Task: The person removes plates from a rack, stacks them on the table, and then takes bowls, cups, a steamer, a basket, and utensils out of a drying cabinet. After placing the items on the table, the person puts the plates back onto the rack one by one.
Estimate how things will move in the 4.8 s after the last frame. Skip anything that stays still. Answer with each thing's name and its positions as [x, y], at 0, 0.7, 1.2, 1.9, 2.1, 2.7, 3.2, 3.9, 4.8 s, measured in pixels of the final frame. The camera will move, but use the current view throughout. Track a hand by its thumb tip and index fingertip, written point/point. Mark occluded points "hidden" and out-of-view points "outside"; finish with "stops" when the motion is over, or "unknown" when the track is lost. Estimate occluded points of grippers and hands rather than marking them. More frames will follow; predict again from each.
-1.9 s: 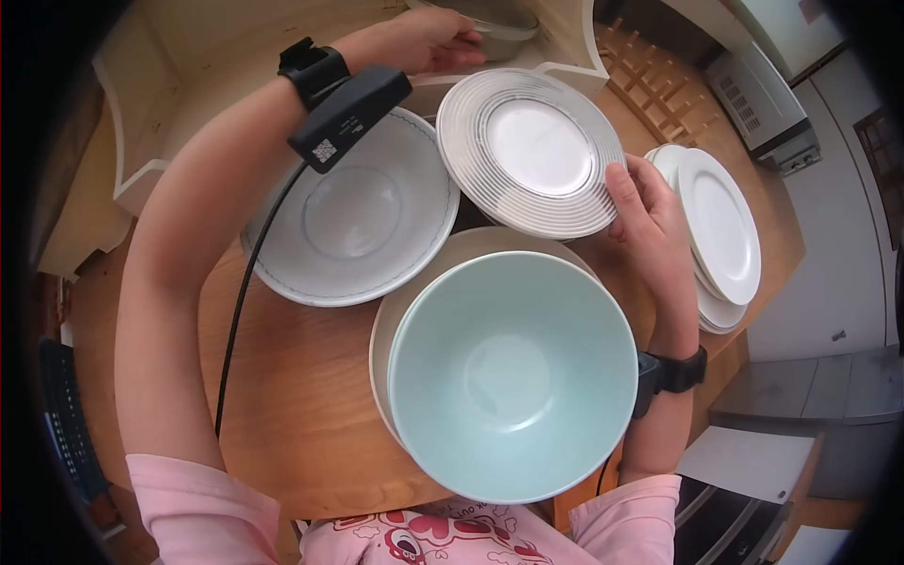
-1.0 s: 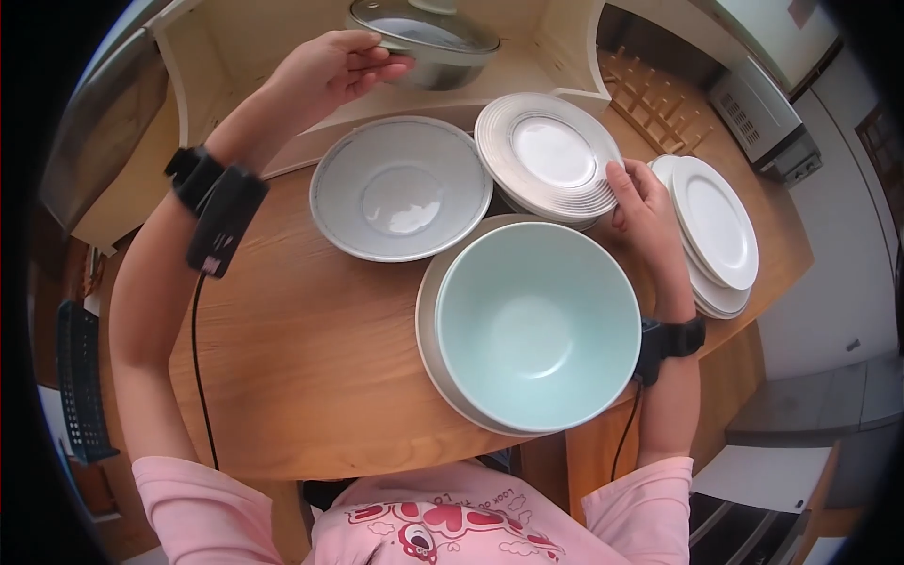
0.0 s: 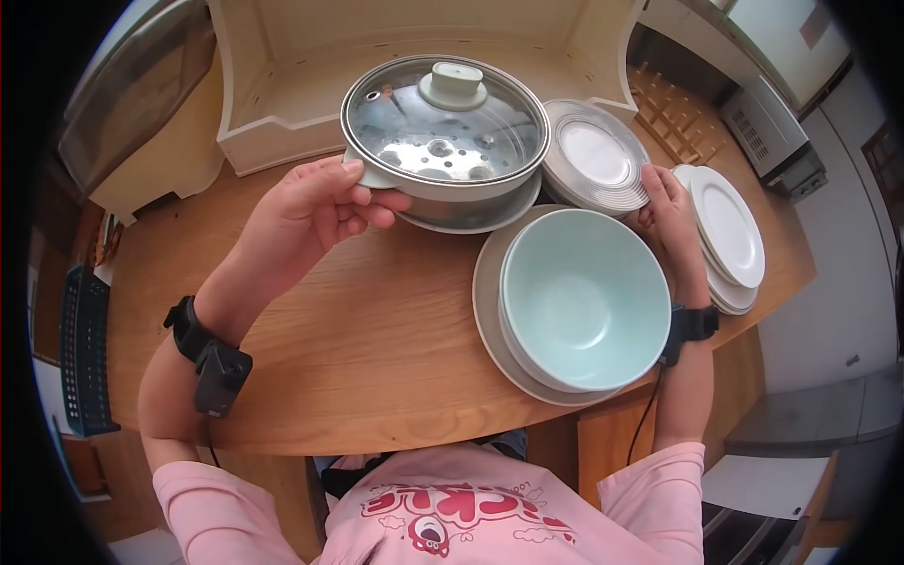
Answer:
steel steamer pot with glass lid: [446, 137] [451, 142] [455, 140] [460, 141] [458, 130] [356, 221] [496, 112] [455, 136] [446, 138]
white plate with striped rim: [593, 154] [600, 157] [602, 157] [606, 157] [608, 158] [601, 157] [621, 169] [603, 157] [604, 159]
left hand: [355, 158]/[361, 193] [354, 163]/[363, 200] [367, 168]/[383, 200] [373, 166]/[396, 199] [359, 165]/[384, 195] [222, 285]/[263, 316] [374, 137]/[396, 175] [366, 164]/[379, 198] [400, 179]/[421, 235]
right hand: [646, 165]/[634, 171] [651, 166]/[644, 161] [652, 166]/[647, 162] stops

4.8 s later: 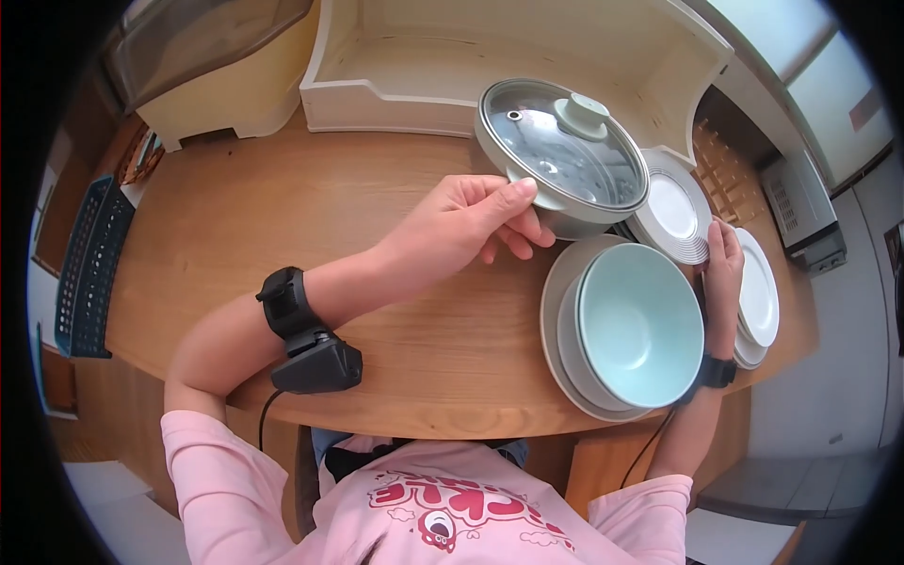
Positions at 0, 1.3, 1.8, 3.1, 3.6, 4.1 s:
white plate with striped rim: [671, 206] [676, 207] [677, 206] [641, 182] stops
translucent cabinet lid: [205, 35] [205, 35] [205, 35] [198, 42] [191, 48] [164, 45]
left hand: [530, 181]/[532, 237] [505, 243]/[494, 198] [461, 181]/[452, 157] [178, 55]/[185, 54] [159, 66]/[170, 70] [147, 59]/[159, 54]
right hand: [714, 223]/[705, 219] [714, 223]/[704, 218] [714, 224]/[704, 219] [772, 173]/[781, 133] [412, 34]/outside [212, 71]/[219, 44]

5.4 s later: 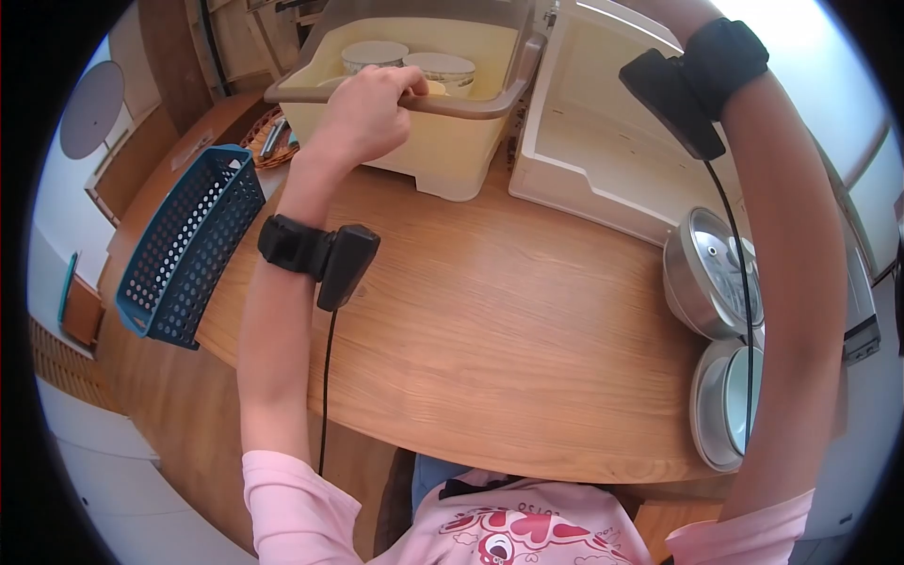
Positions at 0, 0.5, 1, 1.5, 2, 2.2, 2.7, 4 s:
pale yellow cup: [434, 88] [434, 88] [434, 88] [434, 88] [396, 105] [396, 104] [413, 99] [611, 252]

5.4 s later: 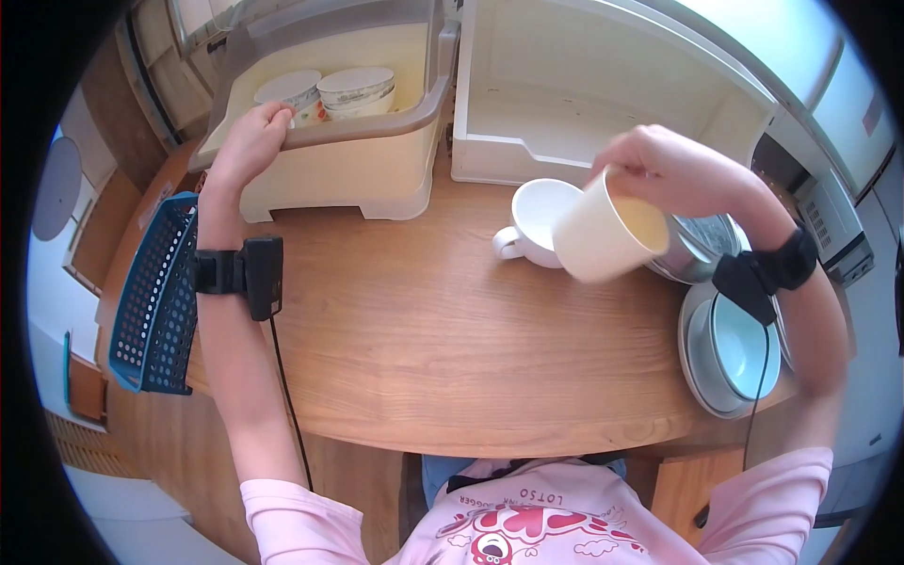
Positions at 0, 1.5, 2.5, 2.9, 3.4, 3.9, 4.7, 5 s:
pale yellow cup: [610, 229] [627, 290] stops
white bowl with floral trim: [355, 83] [355, 83] [336, 92] [340, 99] [340, 101] [328, 107] [341, 100] [337, 95]
stack of white floral bowls: [357, 103] [357, 103] [339, 114] hidden hidden hidden hidden hidden
right hand: [611, 183]/[609, 186] [356, 73]/[367, 60] [383, 102]/[370, 104] [363, 96]/[360, 96] [351, 100]/[348, 99] [346, 101]/[362, 109] [346, 86]/[361, 95] [345, 76]/[361, 88]

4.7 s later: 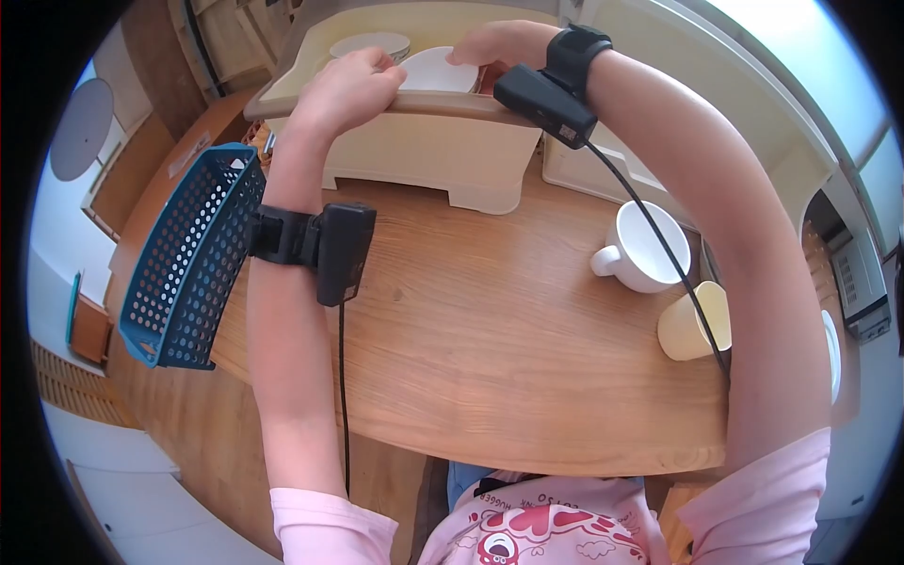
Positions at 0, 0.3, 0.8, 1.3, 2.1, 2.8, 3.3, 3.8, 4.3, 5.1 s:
white bowl with floral trim: [438, 71] [437, 64] [445, 6] [600, 197] [562, 223] [568, 213] [582, 235] stops
stack of white floral bowls: hidden hidden [440, 80] [440, 80] [440, 80] [440, 80] [440, 80] [431, 82] [432, 75] [620, 153]
left hand: [393, 72]/[386, 67] [390, 71]/[379, 59] [379, 72]/[376, 60] [389, 70]/[386, 70] [391, 68]/[387, 68] [392, 70]/[387, 70] [394, 70]/[390, 73] [391, 70]/[391, 68] [380, 49]/[361, 36] [375, 44]/[359, 45]
right hand: [447, 57]/[459, 71] [450, 46]/[461, 63] outside [567, 118]/[554, 132] [563, 194]/[557, 200] [586, 176]/[585, 182] [455, 62]/[484, 63] [466, 102]/[473, 96] [472, 81]/[478, 85] [624, 99]/[607, 93]

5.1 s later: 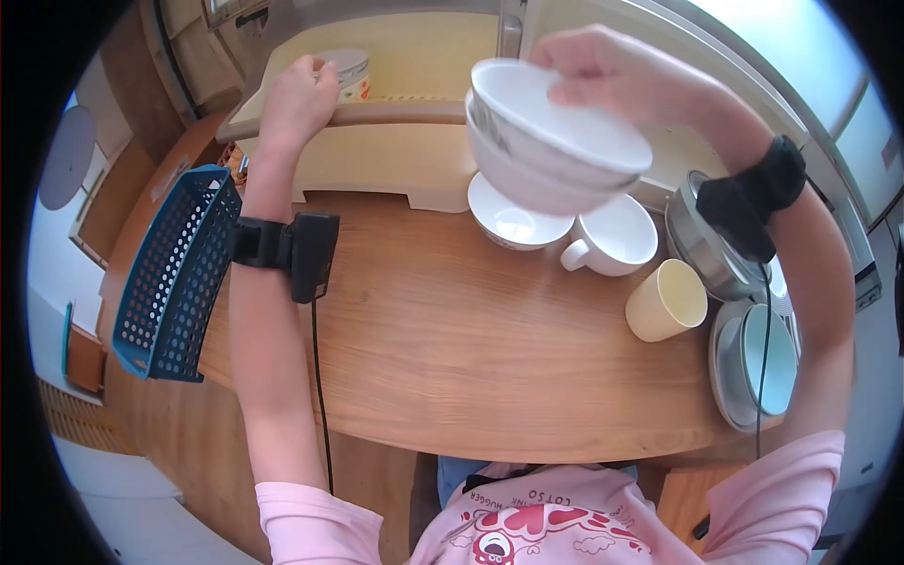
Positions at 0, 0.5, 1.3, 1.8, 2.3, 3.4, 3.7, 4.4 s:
stack of white floral bowls: [555, 138] [537, 184] [529, 191] stops
left hand: [329, 63]/[316, 64] [330, 66]/[322, 69] [324, 67]/[324, 68] [272, 89]/[273, 76] [273, 103]/[276, 91] [278, 95]/[279, 90] [279, 95]/[282, 89] [287, 88]/[288, 85]
right hand: [557, 86]/[542, 83] [556, 147]/[534, 139] [541, 158]/[530, 145] [443, 55]/[471, 59] [329, 108]/[346, 97] [422, 120]/[409, 117] [349, 112]/[351, 115] [348, 99]/[360, 102]

